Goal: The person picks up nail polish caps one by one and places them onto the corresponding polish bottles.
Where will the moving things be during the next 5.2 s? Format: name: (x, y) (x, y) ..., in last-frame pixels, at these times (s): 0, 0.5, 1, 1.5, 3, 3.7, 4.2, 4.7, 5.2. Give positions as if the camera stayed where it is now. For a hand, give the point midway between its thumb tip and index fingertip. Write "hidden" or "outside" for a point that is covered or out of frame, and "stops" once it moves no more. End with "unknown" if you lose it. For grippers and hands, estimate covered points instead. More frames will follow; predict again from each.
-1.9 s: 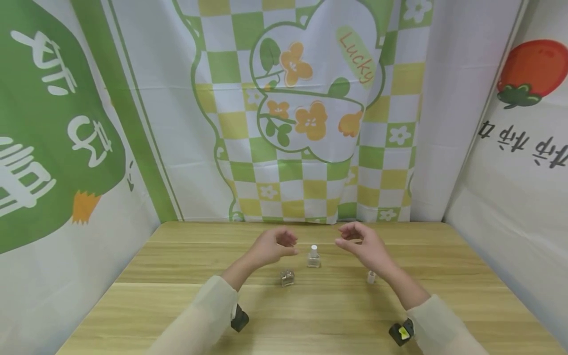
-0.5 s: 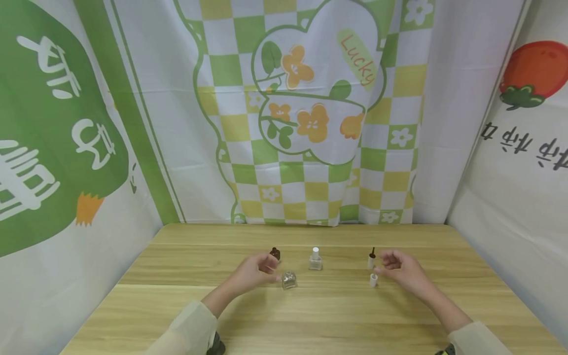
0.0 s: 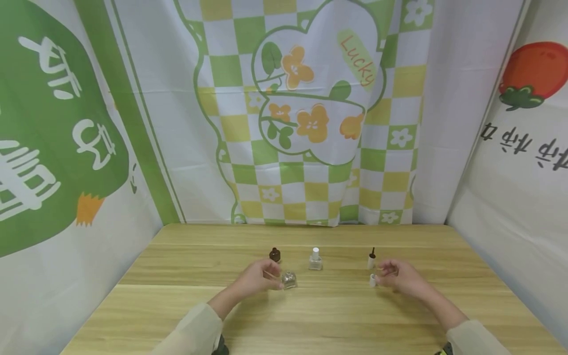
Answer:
glitter nail polish bottle: (289, 280) (289, 280) (289, 280) (289, 280) (288, 271) (292, 271) (298, 275) (303, 277) (309, 281)
white polish cap with pale brush: (374, 281) (374, 281) (374, 280) (374, 281) (373, 274) (364, 268) (355, 268) (345, 271) (339, 274)
left hand: (275, 276) (277, 280) (279, 281) (280, 280) (280, 271) (285, 271) (290, 274) (296, 276) (302, 280)
right hand: (366, 271) (363, 276) (362, 277) (361, 279) (360, 275) (350, 267) (341, 268) (332, 272) (327, 276)

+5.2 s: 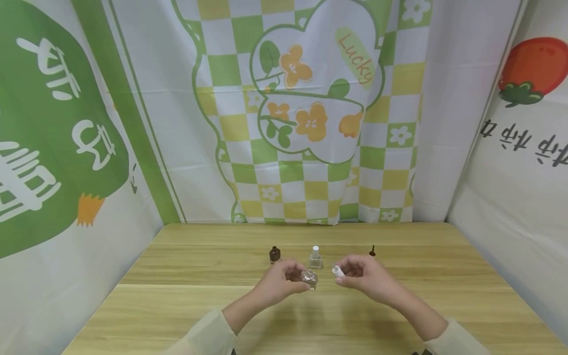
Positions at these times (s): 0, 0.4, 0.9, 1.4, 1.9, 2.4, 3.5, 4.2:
glitter nail polish bottle: (309, 279) (311, 281) (311, 285) (313, 286) (313, 287) (315, 288) stops
white polish cap with pale brush: (338, 272) (337, 273) (337, 274) (337, 275) (335, 276) (334, 277) (328, 275) (326, 277)
left hand: (302, 279) (304, 281) (305, 283) (305, 285) (305, 285) (307, 286) stops
right hand: (326, 274) (325, 276) (324, 275) (323, 276) (323, 277) (321, 278) (313, 277) (310, 279)

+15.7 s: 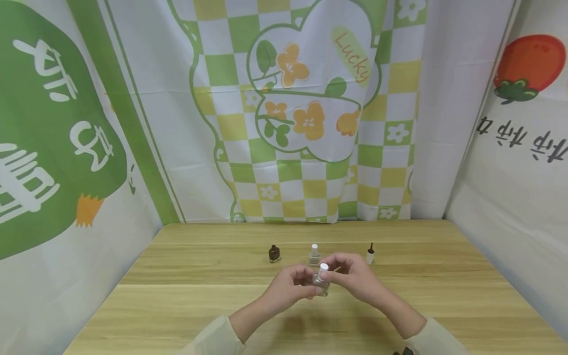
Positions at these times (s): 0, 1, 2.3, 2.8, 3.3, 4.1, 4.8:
glitter nail polish bottle: (320, 284) (321, 275) (319, 272) (319, 274) stops
left hand: (314, 282) (314, 274) (311, 271) (310, 272) stops

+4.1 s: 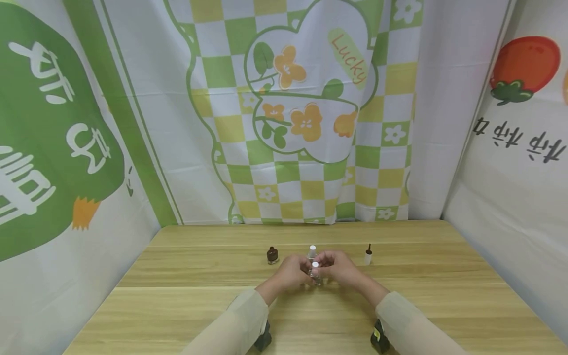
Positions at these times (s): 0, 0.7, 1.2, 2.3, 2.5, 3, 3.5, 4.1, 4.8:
left hand: (306, 276) (304, 272) (295, 261) (256, 239) (258, 245) (266, 249) (269, 252) stops
right hand: (305, 266) (310, 261) (321, 251) (368, 233) (369, 237) (362, 251) (357, 257) stops

